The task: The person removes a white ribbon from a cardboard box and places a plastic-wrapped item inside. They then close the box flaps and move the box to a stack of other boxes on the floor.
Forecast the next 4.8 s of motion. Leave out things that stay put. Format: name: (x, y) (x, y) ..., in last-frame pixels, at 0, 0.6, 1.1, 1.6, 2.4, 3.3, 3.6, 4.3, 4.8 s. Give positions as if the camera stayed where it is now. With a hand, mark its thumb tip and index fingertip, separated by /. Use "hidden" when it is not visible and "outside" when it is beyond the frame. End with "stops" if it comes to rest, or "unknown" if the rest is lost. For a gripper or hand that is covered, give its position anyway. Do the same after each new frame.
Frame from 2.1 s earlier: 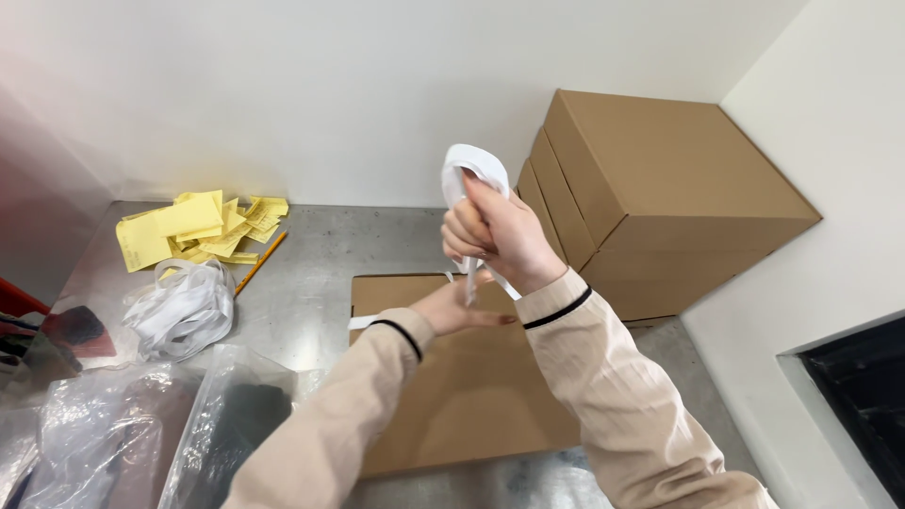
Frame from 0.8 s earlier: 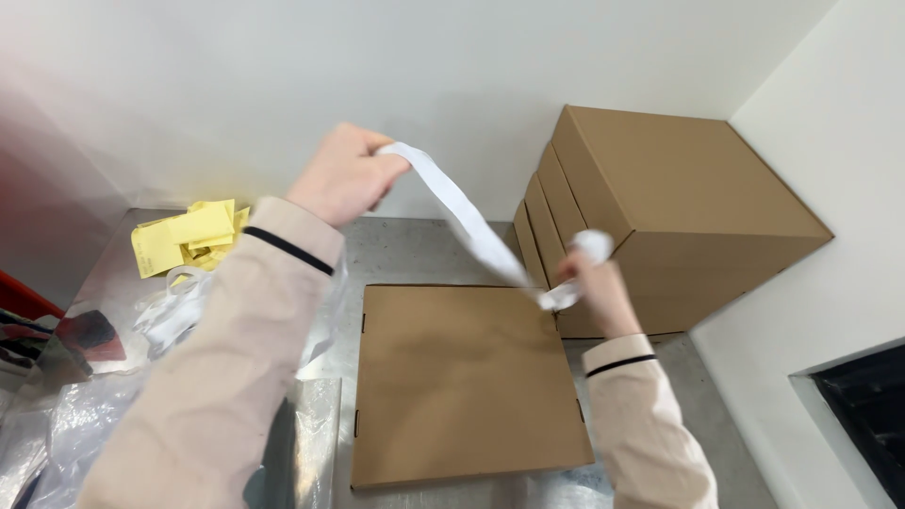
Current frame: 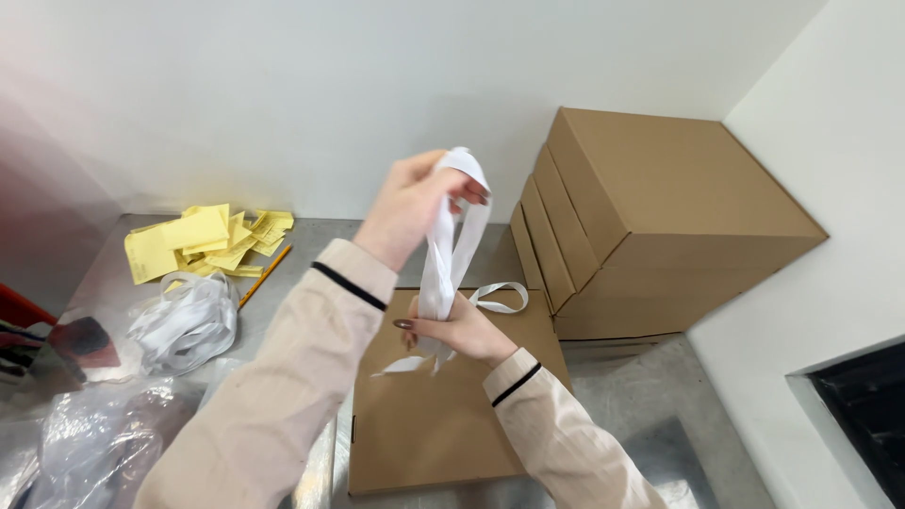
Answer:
white ribbon: (443, 254) (454, 279) (462, 300) (472, 295) (440, 335) (440, 344) (378, 314) (189, 283) hidden
left hand: (467, 177)/(484, 185) (345, 332)/(331, 303) (520, 356)/(519, 308) (449, 325)/(437, 340) (462, 286)/(455, 314) (469, 348)/(458, 321) (404, 291)/(402, 290) (191, 293)/(170, 285) (251, 278)/(218, 250)
right hand: (401, 331)/(403, 338) (510, 268)/(520, 280) (453, 291)/(461, 297) (549, 274)/(554, 301) (475, 355)/(467, 310) (432, 359)/(433, 363) (390, 328)/(386, 317) (399, 321)/(390, 322) (488, 299)/(486, 289)

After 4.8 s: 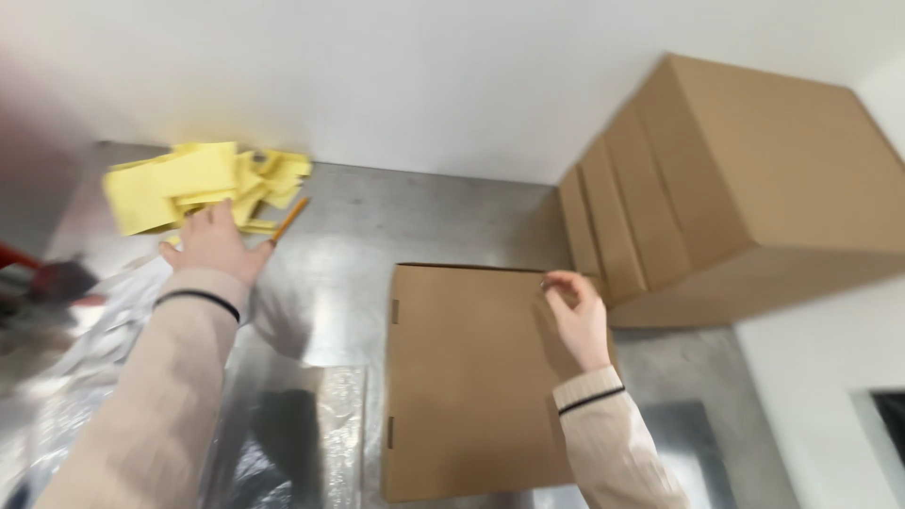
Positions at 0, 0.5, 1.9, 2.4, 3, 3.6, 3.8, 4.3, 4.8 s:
brown cardboard mailer box: (495, 379) (491, 375) (491, 303) (468, 315) (464, 309) (469, 311) (472, 319) (484, 329) (496, 264)
left hand: (267, 242)/(225, 204) (428, 299)/(375, 287) (286, 333)/(291, 290) (328, 371)/(329, 347) (358, 396)/(347, 386) (364, 384)/(342, 386) (378, 388)/(347, 414) (371, 401)/(340, 467) (412, 139)/(320, 94)
right hand: (549, 289)/(547, 277) (586, 342)/(608, 341) (696, 319)/(651, 283) (623, 343)/(596, 328) (595, 371)/(589, 373) (602, 369)/(608, 379) (592, 382)/(605, 388) (663, 380)/(627, 397) (644, 194)/(718, 166)

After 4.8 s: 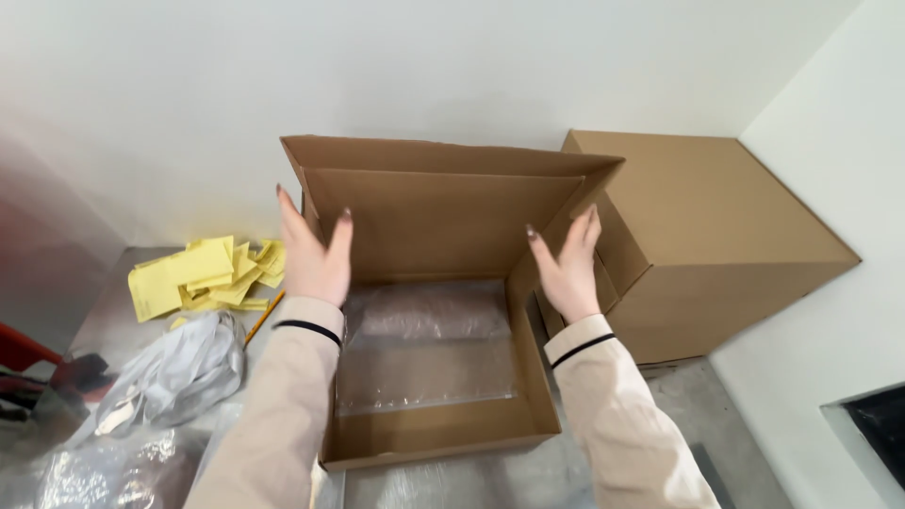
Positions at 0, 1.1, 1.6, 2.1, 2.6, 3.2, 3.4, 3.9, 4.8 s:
brownish garment in clear plastic bag: (428, 332) (429, 326) (427, 330) (436, 332) (410, 372) outside outside outside outside
left hand: (343, 209)/(278, 187) (378, 323)/(363, 304) (385, 329)/(353, 328) (390, 335)/(374, 341) (351, 415)/(338, 426) outside outside outside outside/(317, 487)
right hand: (533, 232)/(590, 205) (479, 325)/(490, 294) (470, 317)/(501, 308) (481, 319)/(492, 317) (461, 345)/(468, 330) (277, 477)/(274, 449) (252, 479)/(251, 456) (247, 490)/(248, 468) (345, 471)/(327, 430)

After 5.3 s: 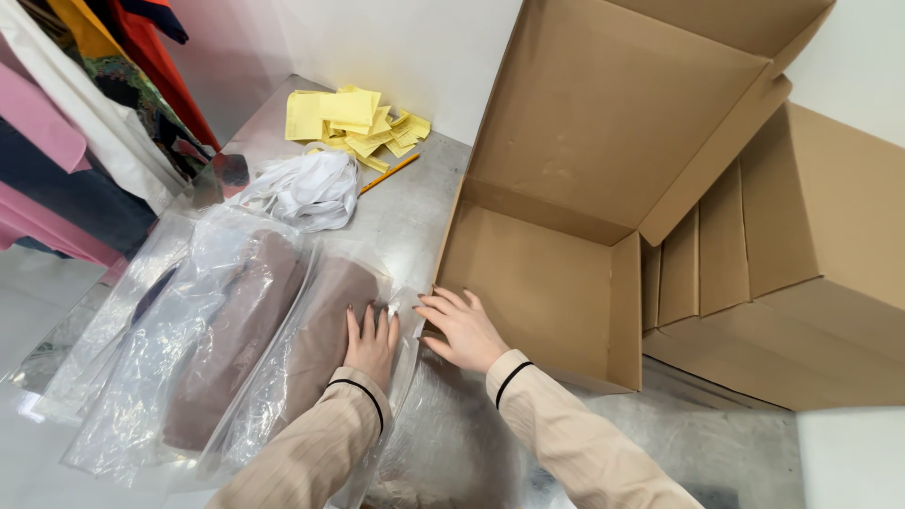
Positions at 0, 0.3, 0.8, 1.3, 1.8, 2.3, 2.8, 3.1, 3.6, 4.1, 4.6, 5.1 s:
brown cardboard mailer box: (554, 226) (554, 226) (554, 226) (554, 226) (558, 211) (553, 219) (537, 267) (542, 286) (520, 294) (517, 284) (537, 310) (535, 310)
brownish garment in clear plastic bag: (328, 346) (451, 330) stops
left hand: (386, 345)/(396, 316) (391, 344)/(406, 315) (396, 347)/(414, 321) (459, 190)/(443, 159) (505, 99)/(485, 107) (484, 113)/(474, 127) (468, 210)/(456, 199) (456, 265)/(446, 211) (399, 355)/(432, 329) (416, 342)/(439, 332) (439, 375)/(459, 366) (433, 383)/(453, 353)
right hand: (426, 340)/(417, 312) (423, 338)/(422, 305) (436, 337)/(432, 302) (698, 191)/(733, 155) (733, 113)/(757, 116) (755, 163)/(750, 182) (708, 276)/(714, 277) (732, 368)/(768, 328) (643, 423)/(634, 389) (645, 415)/(626, 395) (674, 429)/(654, 415) (669, 428)/(653, 417)

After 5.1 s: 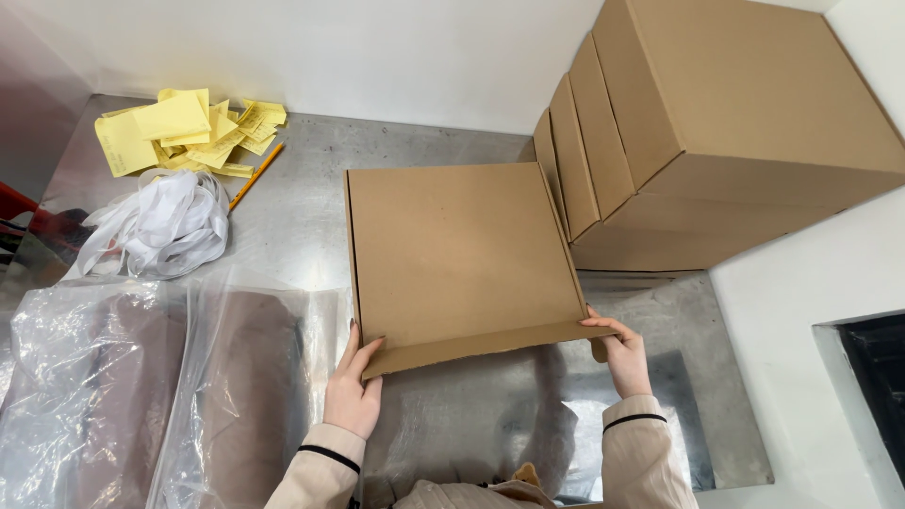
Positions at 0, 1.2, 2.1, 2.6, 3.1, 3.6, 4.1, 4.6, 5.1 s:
brown cardboard mailer box: (461, 263) (477, 218) (469, 168) (468, 202) (443, 232) (429, 228) (433, 237) (438, 258) (411, 282)
left hand: (372, 379)/(382, 342) (288, 160)/(291, 149) (318, 134)/(296, 90) (324, 186)/(298, 146) (330, 277)/(301, 251) (414, 289)/(404, 256) (368, 281)/(336, 250) (348, 309)/(309, 275) (287, 297)/(279, 287)
right hand: (600, 332)/(584, 328) (682, 199)/(646, 181) (615, 175)/(615, 131) (617, 223)/(614, 188) (561, 304)/(592, 264) (448, 289)/(455, 257) (494, 276)/(518, 247) (534, 307)/(561, 285) (543, 281)/(543, 266)

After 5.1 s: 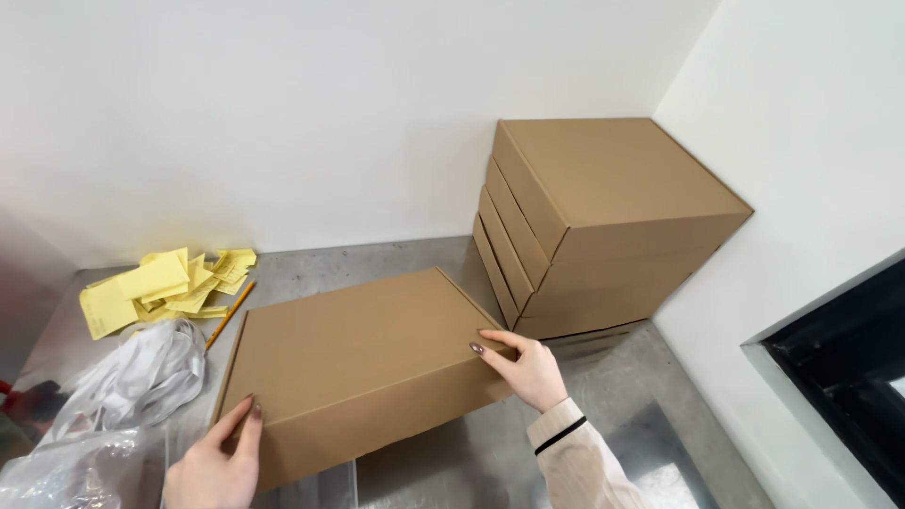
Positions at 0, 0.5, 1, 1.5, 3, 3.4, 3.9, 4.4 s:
brown cardboard mailer box: (365, 370) (415, 231) (651, 176) (693, 137) (630, 176) (630, 176) (630, 176) hidden
left hand: (258, 409)/(251, 403) (250, 328)/(238, 295) (557, 212)/(527, 192) (630, 195)/(593, 156) (352, 432)/(316, 416) outside/(323, 480) outside outside
right hand: (477, 348)/(479, 337) (593, 227)/(593, 204) (770, 202)/(779, 191) (661, 207)/(701, 174) (372, 386)/(383, 345) (376, 485)/(396, 431) outside outside

